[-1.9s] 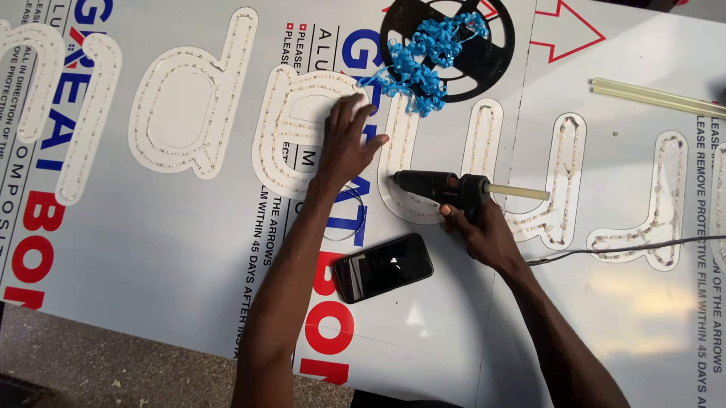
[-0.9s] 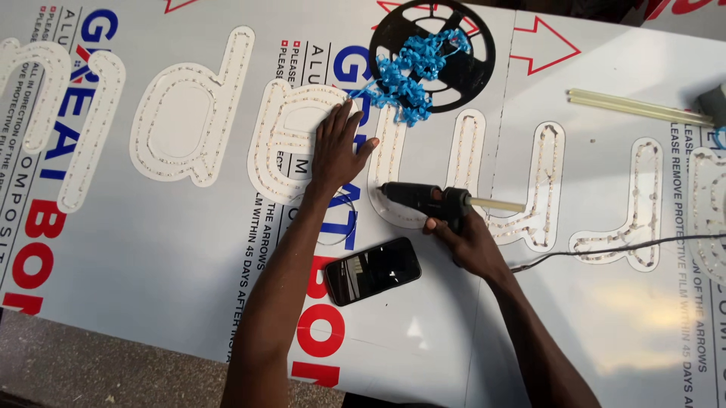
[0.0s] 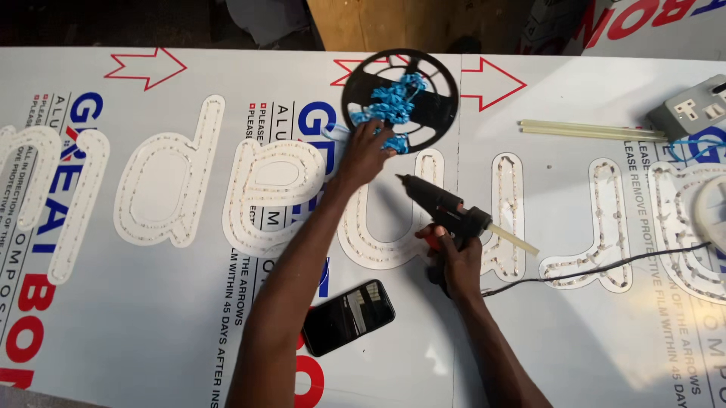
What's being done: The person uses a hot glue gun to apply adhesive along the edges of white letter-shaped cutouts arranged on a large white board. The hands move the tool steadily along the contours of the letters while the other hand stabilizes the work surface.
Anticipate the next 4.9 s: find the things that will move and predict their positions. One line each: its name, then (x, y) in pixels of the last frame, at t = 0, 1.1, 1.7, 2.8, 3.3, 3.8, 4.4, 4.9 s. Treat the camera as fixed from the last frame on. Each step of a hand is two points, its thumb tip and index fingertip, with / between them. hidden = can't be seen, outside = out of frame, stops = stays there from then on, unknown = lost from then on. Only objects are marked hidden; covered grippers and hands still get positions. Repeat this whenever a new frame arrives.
black hot glue gun: (447, 209) (408, 190) (392, 190) (395, 185) (397, 173) (387, 175) (384, 169) (386, 168)
black plastic reel: (400, 101) (490, 94) stops
tangle of blue tape backing: (387, 110) (468, 106) stops
left hand: (397, 152)/(394, 136) (331, 151)/(315, 137) (332, 148)/(317, 135) (331, 148)/(317, 135) (335, 147)/(317, 133) (333, 150)/(321, 136) (331, 150)/(318, 123) (327, 150)/(322, 129)
right hand: (435, 225)/(435, 222) (402, 206)/(406, 192) (383, 206)/(395, 200) (384, 201)/(397, 188) (384, 193)/(394, 180) (371, 188)/(391, 186) (372, 183)/(388, 186) (376, 181)/(395, 186)

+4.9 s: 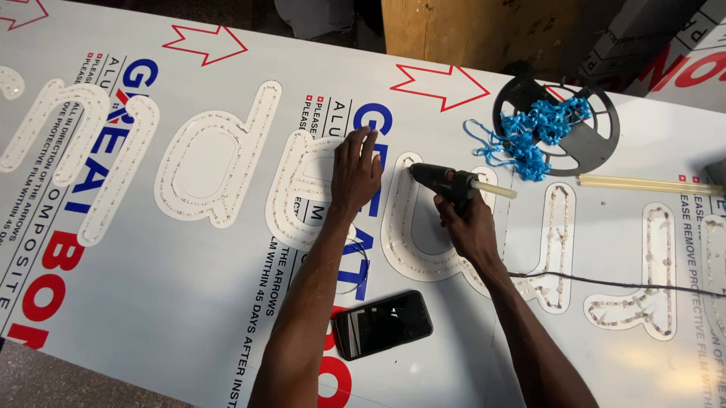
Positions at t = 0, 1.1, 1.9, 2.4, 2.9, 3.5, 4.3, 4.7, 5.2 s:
black hot glue gun: (445, 184) (451, 179) (463, 178) (458, 182) (456, 202) (454, 221) (453, 227) (449, 227) (454, 253)
left hand: (378, 155)/(378, 133) (380, 154)/(374, 145) (395, 168)/(397, 160) (396, 171)/(406, 160) (394, 167)/(393, 160) (387, 161)/(379, 170) (383, 162)/(377, 168) stops
right hand: (433, 194)/(449, 202) (439, 188)/(457, 189) (448, 184)/(461, 190) (450, 195)/(462, 185) (449, 214)/(460, 205) (445, 236)/(456, 222) (443, 239)/(453, 225) (437, 243)/(450, 231) (443, 270)/(448, 261)

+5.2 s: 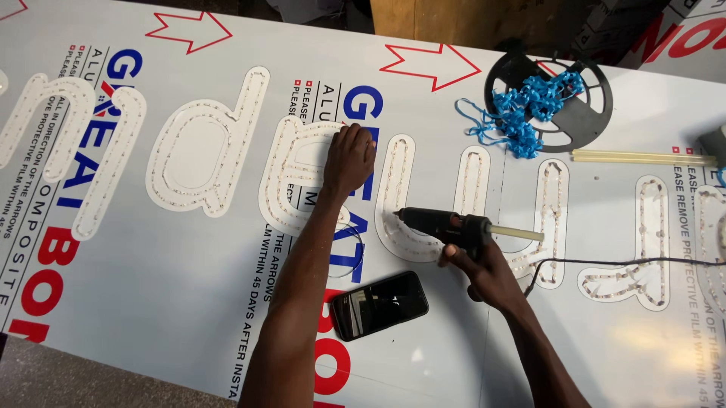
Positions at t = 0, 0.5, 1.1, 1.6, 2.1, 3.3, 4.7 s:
black hot glue gun: (447, 228) (452, 243) (449, 246) (452, 249) (451, 273) (449, 271) (469, 272)
thin dark blue wire piece: (353, 250) (353, 250) (353, 250) (353, 250) (353, 250) (350, 242) (456, 100)
left hand: (372, 142)/(369, 146) (372, 140)/(370, 143) (371, 142)/(369, 146) (372, 142)/(370, 145) (373, 142)/(368, 145) (343, 231)/(343, 219) (450, 119)/(444, 100)
right hand: (436, 244)/(442, 237) (439, 261)/(444, 255) (431, 264)/(440, 267) (437, 266)/(444, 268) (442, 295)/(448, 278) (444, 297)/(457, 273) (466, 305)/(485, 274)

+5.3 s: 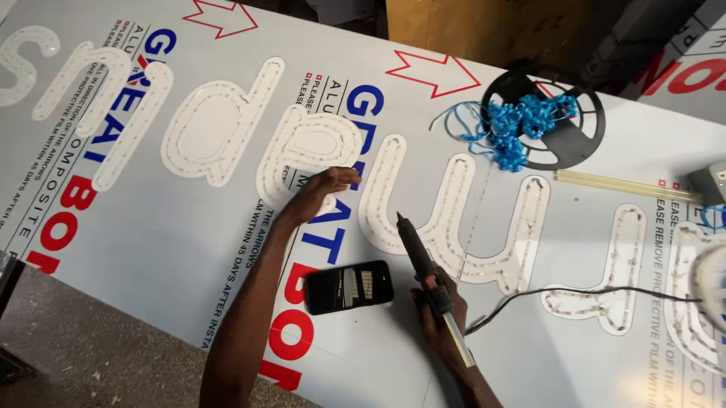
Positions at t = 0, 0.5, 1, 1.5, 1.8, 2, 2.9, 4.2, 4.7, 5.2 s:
black hot glue gun: (422, 263) (362, 231) (357, 218) (350, 215) (349, 216) (352, 219) (350, 225) (346, 221) (317, 209) (309, 199)
left hand: (335, 170)/(359, 175) (281, 154)/(273, 140) (284, 155)/(273, 142) (283, 155)/(274, 142) (283, 154)/(274, 141) (283, 154)/(275, 142) (283, 154)/(274, 141) (283, 154)/(275, 141) (281, 148)/(274, 141) (277, 146)/(272, 142)
right hand: (420, 294)/(434, 266) (362, 256)/(369, 237) (351, 235)/(361, 230) (338, 229)/(354, 226) (337, 230)/(355, 229) (343, 235)/(358, 229) (342, 238)/(352, 235) (338, 239)/(349, 257) (308, 230)/(324, 225) (303, 215)/(312, 200)

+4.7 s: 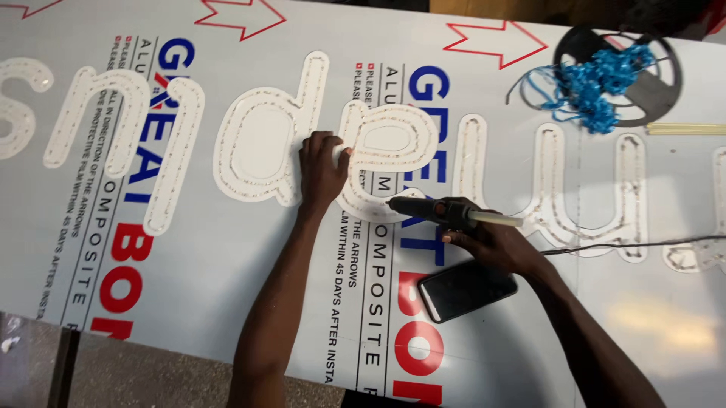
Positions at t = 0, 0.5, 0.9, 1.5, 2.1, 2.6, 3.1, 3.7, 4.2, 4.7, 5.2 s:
black hot glue gun: (438, 211) (410, 201) (408, 201) (403, 202) (413, 202) (406, 195) (394, 176) (380, 172) (379, 173) (381, 173) (392, 155)
left hand: (350, 151)/(341, 145) (347, 149)/(340, 145) (346, 148)/(340, 145) (346, 149)/(340, 145) (337, 151)/(338, 145) (336, 183)/(336, 166) (326, 174)/(332, 171) (321, 163)/(330, 164) (321, 161)/(330, 162) (321, 163)/(330, 162) (327, 138)/(321, 125)
right hand: (439, 236)/(446, 226) (411, 220)/(411, 201) (409, 219)/(412, 205) (403, 214)/(408, 199) (415, 220)/(411, 198) (410, 211)/(404, 193) (388, 190)/(396, 195) (380, 186)/(392, 185) (377, 185)/(389, 185) (378, 187)/(405, 197) (388, 173)/(395, 176)

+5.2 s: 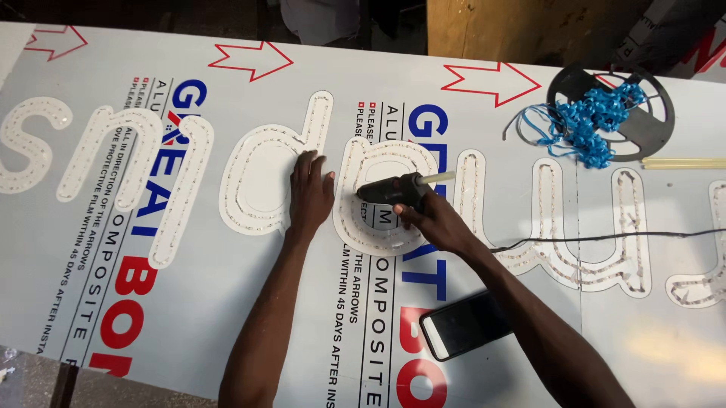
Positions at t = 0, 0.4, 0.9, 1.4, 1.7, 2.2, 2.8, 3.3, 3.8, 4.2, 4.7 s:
black hot glue gun: (394, 190) (394, 193) (393, 192) (403, 186) (404, 182) (395, 182) (395, 185) (397, 189) (388, 167) (382, 157) (381, 157)
left hand: (330, 171)/(325, 158) (334, 168)/(323, 155) (334, 168)/(324, 155) (335, 169)/(324, 155) (334, 168)/(323, 154) (335, 168)/(324, 155) (335, 168)/(324, 156) (336, 168)/(324, 155) (336, 172)/(324, 156) (346, 177)/(326, 157) (346, 176)/(327, 157)
right hand: (390, 209)/(397, 210) (391, 208)/(403, 209) (390, 208)/(407, 208) (398, 203)/(412, 208) (394, 200)/(401, 194) (388, 194)/(399, 193) (390, 197)/(403, 191) (389, 203)/(405, 207) (378, 182)/(387, 183) (372, 172)/(389, 174) (372, 170)/(387, 177)

